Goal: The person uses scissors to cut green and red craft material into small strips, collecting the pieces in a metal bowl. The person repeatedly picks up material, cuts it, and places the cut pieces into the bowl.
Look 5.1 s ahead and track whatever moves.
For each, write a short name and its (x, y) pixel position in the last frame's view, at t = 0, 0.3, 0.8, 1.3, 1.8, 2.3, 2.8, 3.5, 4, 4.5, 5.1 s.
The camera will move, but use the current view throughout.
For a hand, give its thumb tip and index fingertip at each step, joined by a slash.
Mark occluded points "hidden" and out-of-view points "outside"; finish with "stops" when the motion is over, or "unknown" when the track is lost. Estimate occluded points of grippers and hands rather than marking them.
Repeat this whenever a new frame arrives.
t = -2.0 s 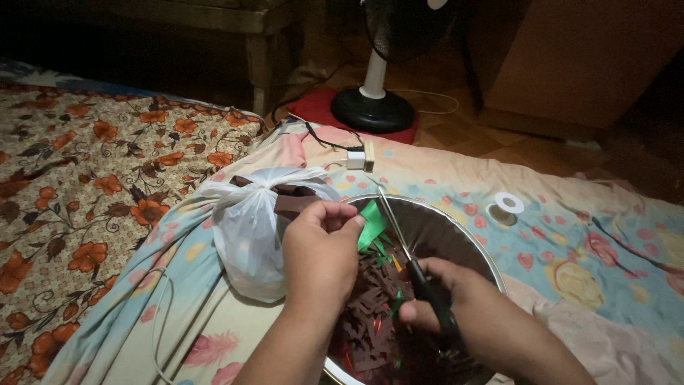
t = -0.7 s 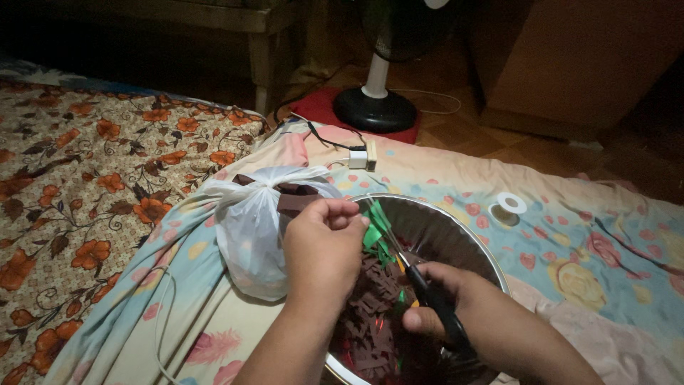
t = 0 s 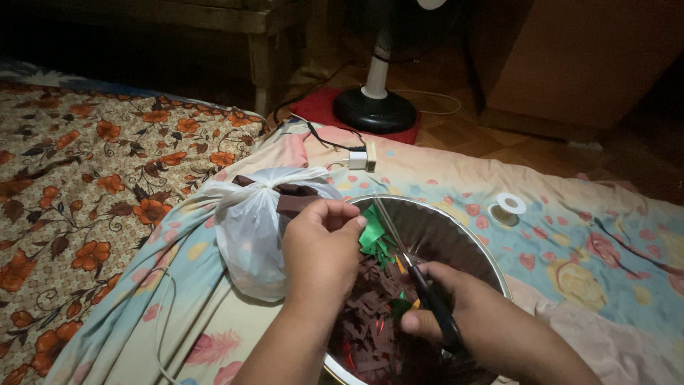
black-handled scissors: (414, 269) (411, 273) (421, 264) (445, 231) (467, 224) (415, 258) (412, 261) (411, 267) (415, 265) (407, 270) (414, 269)
small green ribbon piece: (372, 226) (375, 227) (373, 230) (417, 264) (418, 243) (376, 217) (377, 221) (377, 220) (372, 218) stops
left hand: (362, 218)/(355, 215) (364, 218)/(354, 215) (365, 221)/(360, 220) (411, 259)/(408, 239) (407, 245)/(402, 249) (369, 214)/(370, 223) (371, 220)/(368, 229) (370, 220)/(369, 227) (368, 218)/(367, 228) (368, 215)/(369, 221) (367, 223)/(365, 218)
right hand: (403, 322)/(409, 292) (396, 318)/(406, 290) (402, 304)/(410, 286) (421, 271)/(426, 233) (432, 258)/(448, 227) (393, 295)/(405, 273) (392, 300)/(400, 277) (394, 312)/(404, 283) (400, 309)/(408, 287) (394, 319)/(393, 282) (393, 317)/(400, 283)

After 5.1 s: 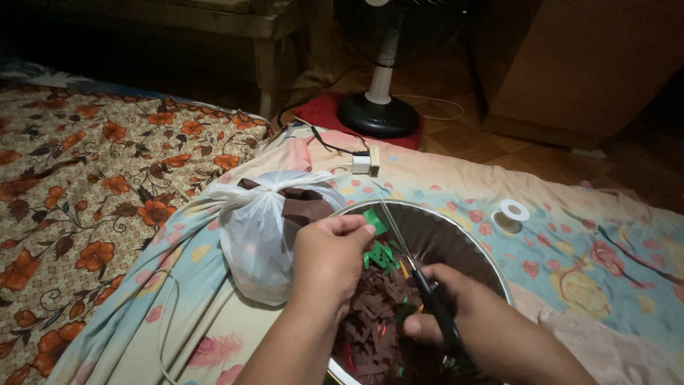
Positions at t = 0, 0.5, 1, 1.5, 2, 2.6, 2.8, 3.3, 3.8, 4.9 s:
black-handled scissors: (418, 275) (412, 277) (415, 278) (414, 278) (419, 281) (438, 268) (428, 285) (436, 278) (443, 277) (444, 278)
pile of brown, red and green cut strips: (377, 323) (377, 323) (377, 323) (377, 323) (377, 323) (397, 311) (398, 316) (387, 289) (406, 309) (404, 313)
left hand: (372, 228)/(370, 223) (379, 229)/(360, 216) (375, 225)/(358, 211) (374, 228)/(356, 211) (372, 235)/(352, 213) (378, 334)/(378, 329) (371, 338)/(369, 327) (390, 374)/(392, 336) (380, 282)/(387, 269) (384, 347)/(400, 318)
right hand: (398, 323)/(404, 288) (401, 321)/(402, 299) (405, 329)/(412, 298) (401, 331)/(406, 291) (408, 336)/(414, 298) (416, 299)/(430, 290) (416, 322)/(424, 316) (414, 309)/(419, 302) (419, 308)/(430, 300) (426, 312)/(443, 301)

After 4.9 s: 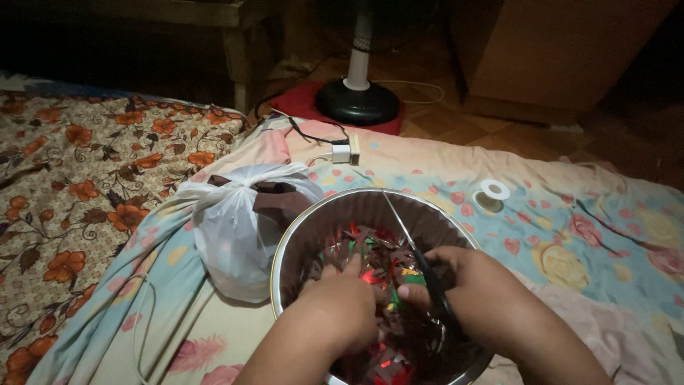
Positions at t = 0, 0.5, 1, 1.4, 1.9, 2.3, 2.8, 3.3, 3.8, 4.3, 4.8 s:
black-handled scissors: (421, 261) (398, 259) (391, 269) (391, 275) (391, 276) (408, 246) (437, 222) (427, 231) (417, 247) (411, 253) (411, 242)
large folded green craft sheet: hidden hidden hidden hidden hidden hidden (414, 280) (393, 262) (370, 243) (377, 254) (375, 256)
pile of brown, red and green cut strips: (382, 299) (377, 299) (374, 302) (378, 315) (379, 323) (388, 320) (365, 334) stops
left hand: (364, 335)/(381, 304) (362, 314)/(358, 262) (358, 310)/(355, 282) (362, 308)/(357, 283) (378, 306)/(359, 272) (367, 301)/(366, 262) (396, 277)/(398, 269) (393, 272)/(376, 259) (353, 247)/(364, 241) (370, 248)/(359, 256) (382, 244)/(371, 235)
right hand: (404, 296)/(422, 284) (374, 294)/(397, 263) (371, 300)/(392, 279) (374, 306)/(389, 283) (372, 308)/(391, 289) (384, 268)/(389, 251) (419, 248)/(412, 234) (407, 259)/(405, 247) (392, 269)/(399, 257) (386, 274)/(398, 257) (382, 267)/(395, 235)

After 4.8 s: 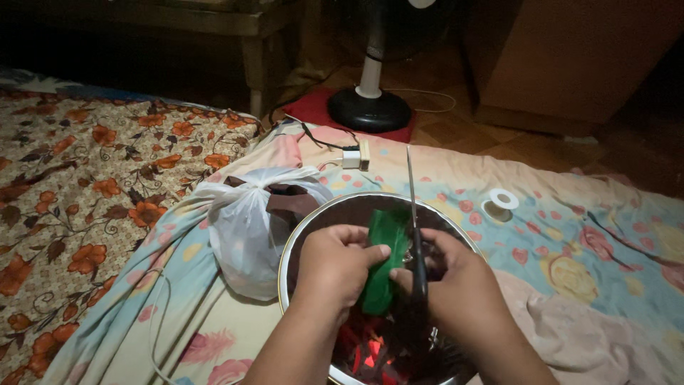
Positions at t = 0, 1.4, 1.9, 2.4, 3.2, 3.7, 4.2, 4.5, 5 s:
black-handled scissors: (418, 246) (437, 234) (425, 262) (413, 264) (414, 260) (408, 267) stops
large folded green craft sheet: (383, 259) (405, 276) (383, 251) (373, 247) (369, 248) (366, 247) stops
left hand: (390, 248)/(380, 239) (375, 231)/(359, 216) (377, 225)/(376, 225) (365, 224)/(366, 227) (361, 223)/(366, 226) (359, 221)/(362, 223) (361, 224)/(364, 227) (359, 222)/(366, 227) (358, 220)/(361, 221)
right hand: (389, 269)/(402, 239) (413, 266)/(427, 228) (391, 298)/(415, 246) (387, 303)/(393, 275) (388, 300)/(397, 272) (384, 309)/(396, 279) (385, 306)/(400, 273) (383, 308)/(398, 290) (389, 322)/(400, 277)

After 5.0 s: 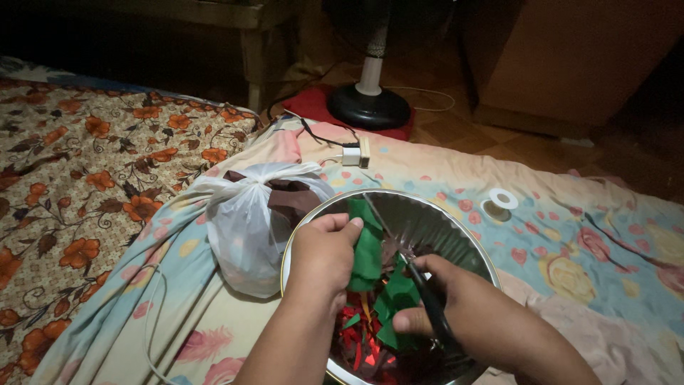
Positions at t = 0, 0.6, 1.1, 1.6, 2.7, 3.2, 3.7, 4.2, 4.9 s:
black-handled scissors: (413, 267) (408, 267) (410, 268) (412, 263) (411, 267) (405, 264) (402, 263) (409, 259) (401, 275)
large folded green craft sheet: (366, 244) (369, 245) (366, 243) (383, 256) (368, 246) (368, 246) (368, 246) (378, 247) (368, 240)
left hand: (360, 219)/(363, 220) (366, 219)/(354, 218) (363, 217)/(355, 213) (383, 232)/(378, 230) (368, 220)/(368, 222) (365, 217)/(365, 220) (369, 224)/(363, 225) (376, 231)/(370, 230) (361, 217)/(354, 221)
right hand: (391, 323)/(402, 277) (385, 311)/(396, 289) (387, 316)/(397, 291) (387, 304)/(404, 272) (391, 311)/(396, 279) (384, 307)/(398, 291) (382, 303)/(390, 285) (388, 292)/(402, 284) (382, 310)/(396, 279)

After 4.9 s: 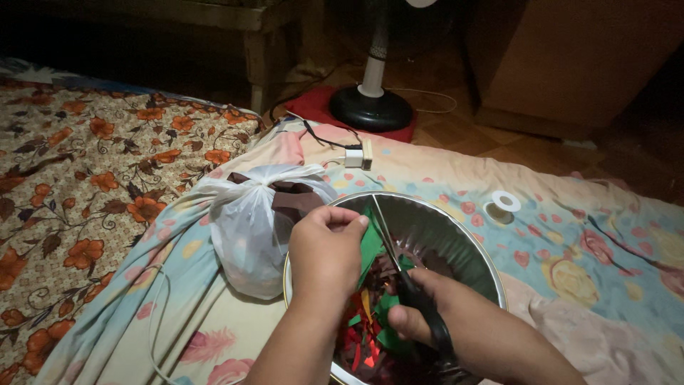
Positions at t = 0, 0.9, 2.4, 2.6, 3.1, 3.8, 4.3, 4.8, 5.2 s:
black-handled scissors: (403, 276) (399, 275) (406, 270) (409, 267) (411, 258) (404, 271) (404, 265) (410, 260) (411, 257)
large folded green craft sheet: (370, 241) (363, 244) (370, 232) (378, 237) (382, 252) (370, 232) (370, 233) (382, 253) (381, 247)
left hand: (363, 218)/(356, 222) (352, 210)/(354, 214) (363, 217)/(362, 225) (374, 220)/(374, 229) (382, 232)/(380, 240) (365, 215)/(363, 223) (365, 214)/(364, 221) (381, 230)/(381, 238) (381, 225)/(379, 235)
right hand: (384, 312)/(398, 281) (381, 313)/(397, 272) (388, 307)/(399, 276) (397, 304)/(400, 294) (392, 288)/(397, 285) (394, 314)/(391, 284) (391, 306)/(402, 298) (398, 298)/(395, 285) (394, 295)/(400, 285)

